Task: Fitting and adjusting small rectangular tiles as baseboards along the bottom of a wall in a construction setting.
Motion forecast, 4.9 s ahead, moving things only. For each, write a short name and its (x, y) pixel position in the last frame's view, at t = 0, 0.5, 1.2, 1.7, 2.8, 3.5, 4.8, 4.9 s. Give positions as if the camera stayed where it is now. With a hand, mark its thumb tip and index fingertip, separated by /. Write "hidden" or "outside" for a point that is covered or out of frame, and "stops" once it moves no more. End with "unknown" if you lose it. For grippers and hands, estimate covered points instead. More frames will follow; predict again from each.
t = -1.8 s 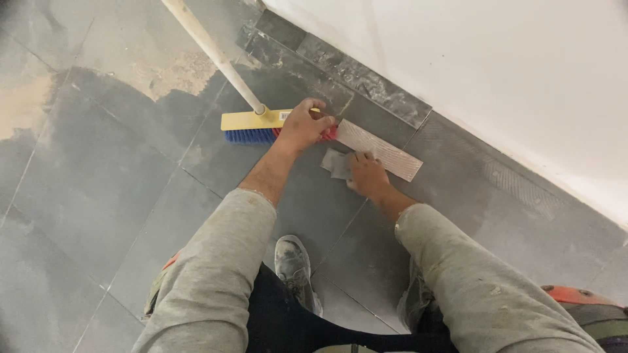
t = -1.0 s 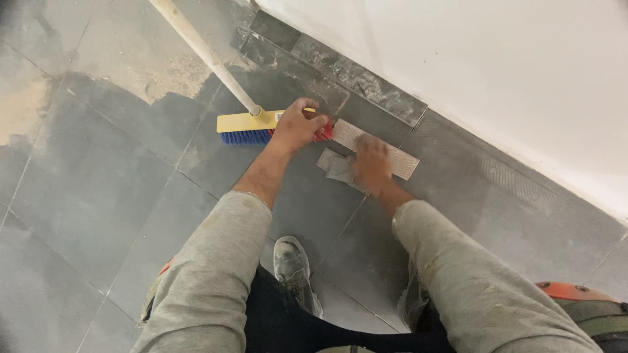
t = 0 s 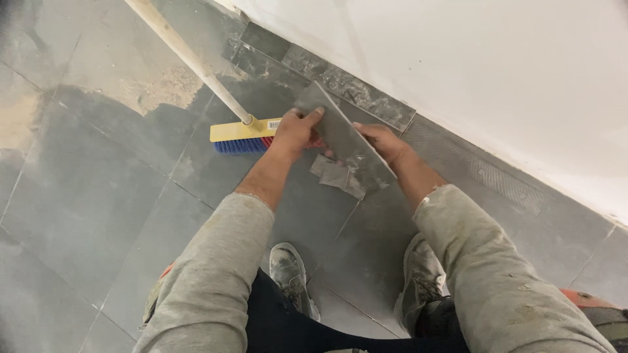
grey tile strip with ribbed back: (345, 139) (339, 124) (366, 122) (357, 124) (331, 153) (323, 105) (369, 98) (369, 99)
left hand: (320, 110)/(317, 114) (323, 110)/(321, 107) (308, 118)/(295, 109) (311, 122)/(312, 118) (319, 132)/(319, 138) (298, 109)/(300, 110) (299, 115)/(299, 114) (299, 115)/(299, 114)
right hand: (356, 125)/(333, 133) (335, 138)/(329, 137) (362, 130)/(360, 127) (359, 130)/(356, 126) (341, 148)/(331, 150) (350, 129)/(337, 129) (396, 115)/(381, 109) (396, 114)/(382, 107)

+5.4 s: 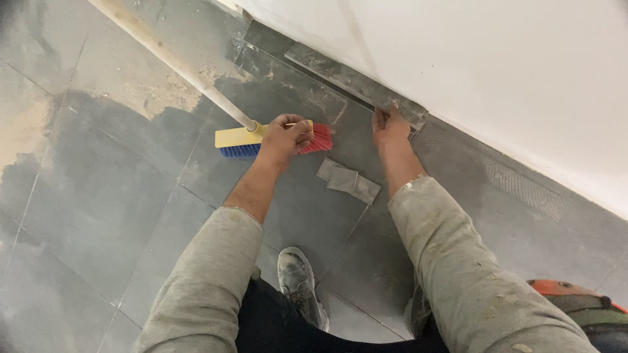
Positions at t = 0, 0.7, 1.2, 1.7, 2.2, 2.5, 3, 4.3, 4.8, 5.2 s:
grey tile strip with ribbed back: (378, 94) (469, 143) (545, 179) (561, 178) (561, 183) (558, 189) stops
long dusty dark tile strip: (312, 62) (400, 105) (470, 140) (488, 141) (487, 144) (482, 148) stops
stack of small grey tile offcuts: (348, 181) (348, 181) (348, 181) (348, 181) (348, 181) (348, 181) (348, 181) (354, 173) (349, 161) (355, 152)
left hand: (305, 121)/(304, 119) (342, 145)/(339, 139) (380, 153)/(378, 148) (388, 153)/(386, 148) (387, 151)/(386, 147) (388, 154)/(387, 150) (386, 156)/(382, 151) (340, 152)/(337, 148) (340, 150)/(336, 142) (351, 148)/(351, 131)
right hand: (395, 106)/(387, 105) (479, 157)/(478, 154) (552, 193)/(548, 189) (564, 190)/(558, 186) (567, 198)/(550, 197) (509, 168)/(510, 174) (483, 160)/(497, 164) (361, 192)/(366, 164) (357, 180)/(365, 155) (362, 172)/(367, 145)

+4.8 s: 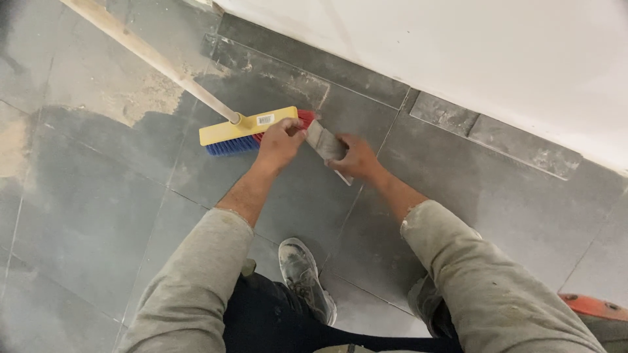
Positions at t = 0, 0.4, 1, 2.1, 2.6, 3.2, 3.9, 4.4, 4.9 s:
stack of small grey tile offcuts: (329, 148) (331, 137) (327, 133) (318, 128) (320, 131) (327, 129) (334, 131) (345, 131) (325, 116)
left hand: (305, 134)/(302, 128) (313, 131)/(312, 113) (308, 120)/(306, 107) (299, 116)/(298, 110) (298, 113)/(301, 98) (310, 116)/(311, 95) (319, 115)/(313, 94) (363, 137)/(344, 102) (342, 132)/(318, 109)
right hand: (329, 163)/(336, 138) (331, 155)/(336, 127) (327, 149)/(334, 122) (337, 107)/(327, 116) (329, 114)/(326, 116) (330, 107)/(331, 97) (337, 105)/(326, 96) (343, 118)/(331, 107) (349, 111)/(334, 123)

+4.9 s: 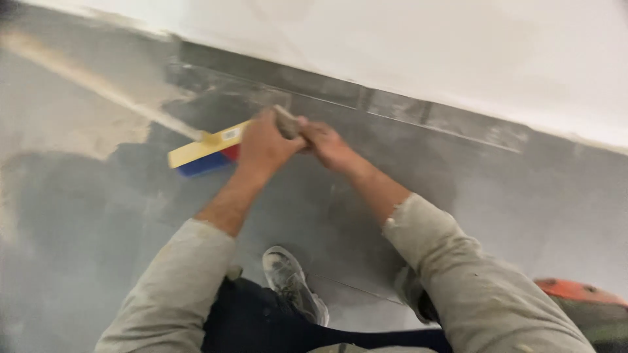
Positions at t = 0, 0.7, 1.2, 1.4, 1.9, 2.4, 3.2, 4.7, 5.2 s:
stack of small grey tile offcuts: (287, 124) (311, 132) (374, 109) (381, 108) (384, 102) (388, 101) (391, 99) (407, 99) (402, 97)
left hand: (305, 137)/(279, 118) (306, 132)/(304, 99) (307, 138)/(297, 105) (304, 150)/(301, 120) (305, 158)/(308, 135) (305, 160)/(309, 143) (303, 160)/(307, 146) stops
right hand: (312, 116)/(300, 129) (313, 153)/(309, 118) (369, 130)/(374, 98) (381, 126)/(383, 98) (380, 120)/(389, 84) (383, 119)/(392, 85) (384, 116)/(402, 83) (384, 109)/(375, 94) (385, 107)/(367, 87)

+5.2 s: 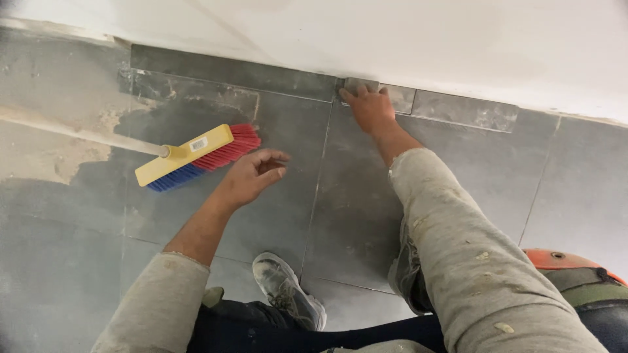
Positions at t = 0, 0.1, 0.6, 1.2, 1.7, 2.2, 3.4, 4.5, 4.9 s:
stack of small grey tile offcuts: (378, 95) (380, 97) (381, 99) (382, 97) (387, 107) (508, 123) (493, 107) (475, 104) (474, 106)
left hand: (283, 173)/(286, 159) (283, 173)/(286, 159) (283, 174)/(287, 160) (281, 173)/(285, 158) (291, 176)/(295, 163) (297, 187)/(301, 174) (307, 185)/(311, 175) (307, 191)/(309, 180) (310, 191)/(310, 180)
right hand: (361, 107)/(342, 88) (361, 105)/(343, 89) (369, 106)/(354, 96) (367, 114)/(352, 102) (383, 127)/(355, 115) (495, 134)/(474, 112) (479, 124)/(531, 106) (487, 125)/(511, 96) (474, 128)/(499, 96)

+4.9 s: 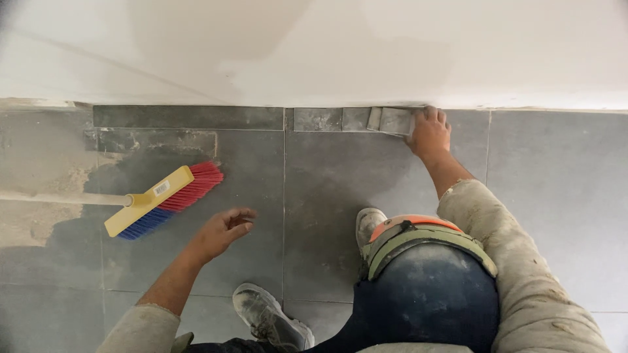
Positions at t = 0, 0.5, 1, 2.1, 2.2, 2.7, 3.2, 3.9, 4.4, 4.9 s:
stack of small grey tile offcuts: (398, 122) (403, 138) (399, 124) (400, 119) stops
right hand: (403, 142)/(418, 110) (386, 153)/(421, 144) (398, 129)/(395, 131) (424, 135)/(431, 122) (418, 137)/(425, 125) (399, 137)/(417, 120) (404, 132)/(413, 117) (413, 121)/(436, 109) (417, 132)/(432, 127) (398, 133)/(393, 127)

